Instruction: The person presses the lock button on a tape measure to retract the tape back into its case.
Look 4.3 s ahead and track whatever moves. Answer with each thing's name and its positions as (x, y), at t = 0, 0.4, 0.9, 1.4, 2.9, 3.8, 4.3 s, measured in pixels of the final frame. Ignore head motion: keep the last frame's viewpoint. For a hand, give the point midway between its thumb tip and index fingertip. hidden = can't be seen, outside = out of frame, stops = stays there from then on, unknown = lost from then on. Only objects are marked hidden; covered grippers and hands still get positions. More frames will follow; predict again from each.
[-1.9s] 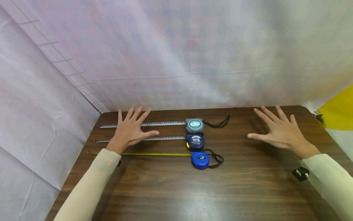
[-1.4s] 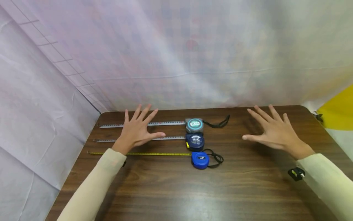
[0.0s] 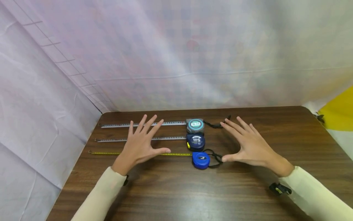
bright blue tape measure with yellow tape: (201, 160) (201, 160) (201, 160) (201, 160) (212, 157) (238, 158) (252, 157)
left hand: (172, 134) (149, 137) (124, 144) (116, 147) (118, 152) (138, 151) (145, 151)
right hand: (225, 140) (218, 147) (213, 152) (209, 157) (218, 157) (235, 158) (249, 157)

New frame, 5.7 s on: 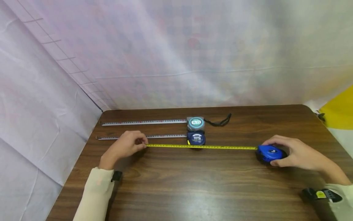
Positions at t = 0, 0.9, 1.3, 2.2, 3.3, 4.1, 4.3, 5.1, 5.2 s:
bright blue tape measure with yellow tape: (270, 153) (273, 132) (272, 126) (272, 115) (271, 117) (270, 121) stops
left hand: (152, 144) (152, 126) (150, 121) (150, 117) (151, 116) (150, 116) stops
right hand: (268, 153) (271, 132) (269, 124) (270, 114) (268, 117) (265, 122) stops

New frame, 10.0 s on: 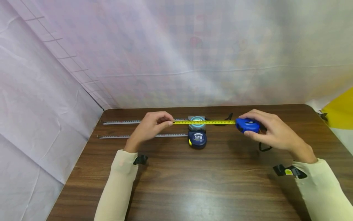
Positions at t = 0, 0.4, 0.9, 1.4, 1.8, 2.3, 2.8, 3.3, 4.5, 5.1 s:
bright blue tape measure with yellow tape: (248, 126) (245, 126) (242, 128) (238, 129) (235, 130) (231, 132) (228, 134) (225, 135) (219, 140) (215, 143)
left hand: (179, 122) (181, 123) (184, 124) (185, 125) (188, 127) (193, 129) (196, 131) (198, 132) (203, 136) (206, 138)
right hand: (245, 125) (242, 126) (240, 128) (235, 129) (233, 130) (230, 132) (227, 134) (224, 135) (217, 140) (213, 143)

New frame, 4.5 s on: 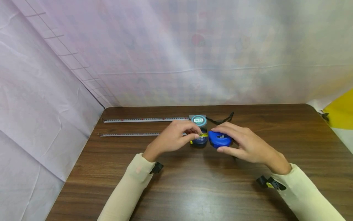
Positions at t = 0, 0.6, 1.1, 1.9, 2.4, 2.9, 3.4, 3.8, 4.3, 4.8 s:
bright blue tape measure with yellow tape: (220, 139) (216, 142) (215, 143) (214, 143) (214, 144) (215, 142) (218, 141) (224, 137) (235, 130) (248, 127)
left hand: (205, 135) (208, 137) (208, 138) (208, 138) (209, 138) (209, 137) (209, 136) (203, 131) (191, 122) (187, 121)
right hand: (218, 139) (215, 142) (213, 144) (213, 143) (215, 145) (216, 144) (219, 142) (225, 137) (235, 131) (248, 127)

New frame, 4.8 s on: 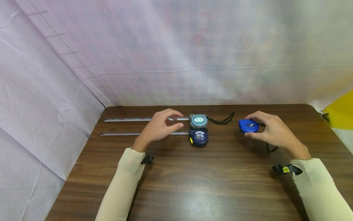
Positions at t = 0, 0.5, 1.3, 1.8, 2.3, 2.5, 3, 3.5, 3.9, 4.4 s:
bright blue tape measure with yellow tape: (249, 126) (257, 127) stops
right hand: (248, 127) (255, 127) (257, 128) (258, 128) (258, 128) (258, 128) (260, 127) (252, 122) (236, 126) (220, 131)

